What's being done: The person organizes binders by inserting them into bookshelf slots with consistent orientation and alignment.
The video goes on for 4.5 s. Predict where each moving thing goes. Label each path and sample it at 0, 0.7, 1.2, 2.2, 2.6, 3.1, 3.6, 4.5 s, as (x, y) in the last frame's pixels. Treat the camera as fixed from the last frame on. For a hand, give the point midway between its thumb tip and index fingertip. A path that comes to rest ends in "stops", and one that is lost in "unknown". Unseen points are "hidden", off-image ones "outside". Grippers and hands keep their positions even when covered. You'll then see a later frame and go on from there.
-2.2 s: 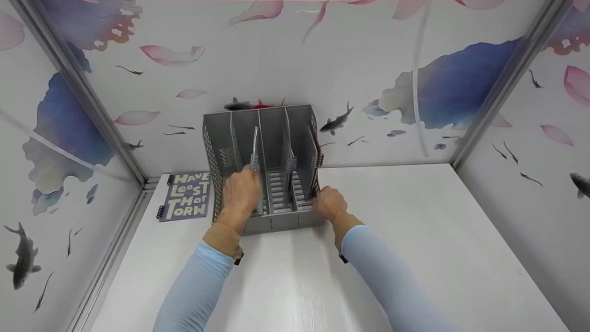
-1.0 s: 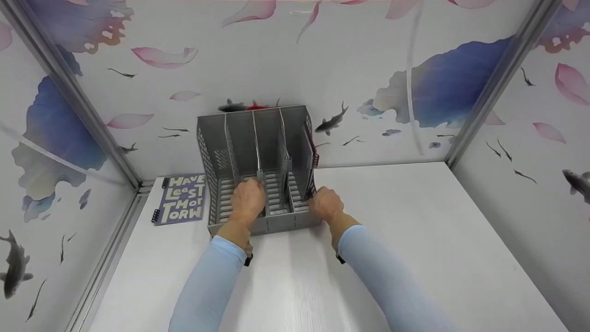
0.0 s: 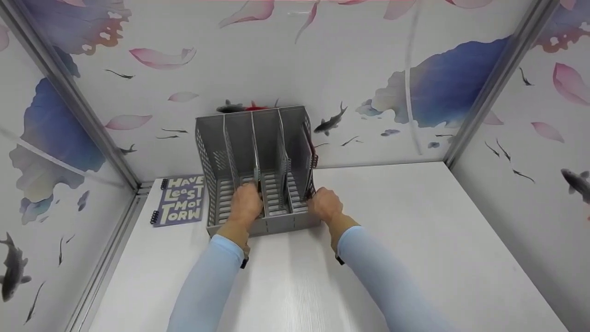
purple lettered spiral binder: (180, 201) (180, 201) (180, 201) (180, 201) (180, 201) (180, 201) (179, 206) (179, 215)
left hand: (262, 196) (253, 197) (234, 200) (200, 213) (199, 222) (201, 226) (201, 229) (204, 235)

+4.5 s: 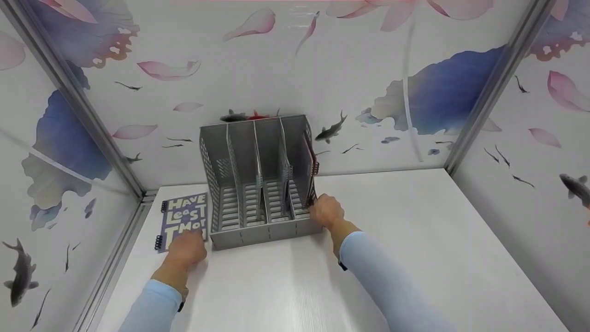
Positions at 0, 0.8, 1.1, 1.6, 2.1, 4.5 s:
purple lettered spiral binder: (183, 221) (185, 222) (186, 223) (185, 222) (185, 222) (193, 214)
left hand: (207, 242) (198, 238) (186, 225) (190, 222) (189, 225) (191, 217)

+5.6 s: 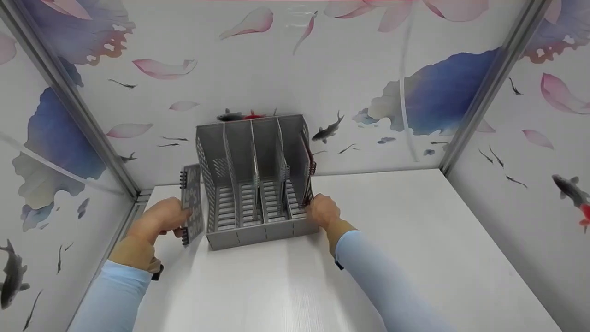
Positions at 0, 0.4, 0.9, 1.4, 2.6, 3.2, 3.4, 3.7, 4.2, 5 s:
purple lettered spiral binder: (193, 204) (194, 203) (198, 196) (216, 186) (242, 171) (245, 175) (248, 176) (251, 178) (251, 179) hidden
left hand: (193, 220) (196, 218) (201, 214) (213, 212) (249, 199) (255, 204) (256, 203) (258, 205) (260, 206) unknown

